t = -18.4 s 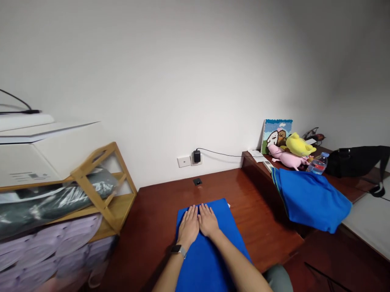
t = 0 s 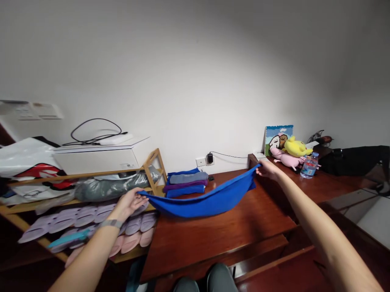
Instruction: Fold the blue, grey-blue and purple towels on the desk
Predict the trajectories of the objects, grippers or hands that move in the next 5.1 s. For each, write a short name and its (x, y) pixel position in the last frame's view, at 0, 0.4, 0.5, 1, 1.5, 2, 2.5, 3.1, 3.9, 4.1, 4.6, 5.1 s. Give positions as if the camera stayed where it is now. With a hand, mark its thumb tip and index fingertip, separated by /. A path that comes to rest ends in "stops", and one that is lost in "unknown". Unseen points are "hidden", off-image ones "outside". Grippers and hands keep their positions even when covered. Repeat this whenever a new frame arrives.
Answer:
blue towel: (201, 205) (200, 169) (208, 182) (207, 194) (210, 204) (212, 221) stops
left hand: (138, 183)/(131, 187) (138, 188)/(134, 190) (139, 203)/(135, 204) (153, 180)/(148, 183) (158, 232)/(155, 238) (158, 255)/(155, 265) (168, 236)/(170, 232) (180, 220)/(176, 211) (184, 217)/(181, 210) (194, 223)/(196, 215) (177, 239)/(172, 228) (178, 248)/(176, 235)

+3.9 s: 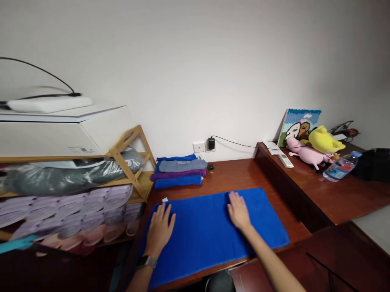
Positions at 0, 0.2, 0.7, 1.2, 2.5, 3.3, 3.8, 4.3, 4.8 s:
left hand: (175, 216)/(172, 205) (188, 224)/(190, 212) (164, 242)/(159, 227) (166, 255)/(164, 237) (172, 216)/(170, 204) (178, 212)/(175, 200) (164, 223)/(160, 211) (159, 224)/(157, 212) (186, 236)/(185, 221)
right hand: (229, 205)/(229, 194) (190, 228)/(189, 213) (254, 214)/(256, 204) (220, 241)/(218, 225) (205, 206)/(209, 196) (238, 201)/(240, 192) (226, 203)/(228, 194) (256, 199)/(259, 192) (209, 235)/(209, 220)

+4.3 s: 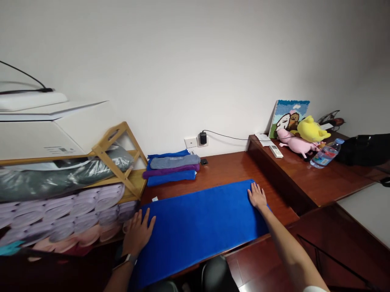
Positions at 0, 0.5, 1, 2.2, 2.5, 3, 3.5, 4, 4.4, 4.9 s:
blue towel: (200, 225) (200, 225) (200, 225) (203, 219) (196, 230) (162, 255) (155, 253) (133, 268) outside hidden
left hand: (153, 222)/(150, 210) (181, 230)/(179, 217) (150, 244)/(151, 229) unknown
right hand: (248, 190)/(252, 184) (203, 227)/(203, 213) (257, 211)/(260, 201) (253, 180)/(253, 182) (242, 176)/(241, 176) (170, 191)/(165, 191) (144, 214)/(140, 215) (137, 208)/(139, 205) (191, 201)/(195, 194) (281, 220)/(277, 215)

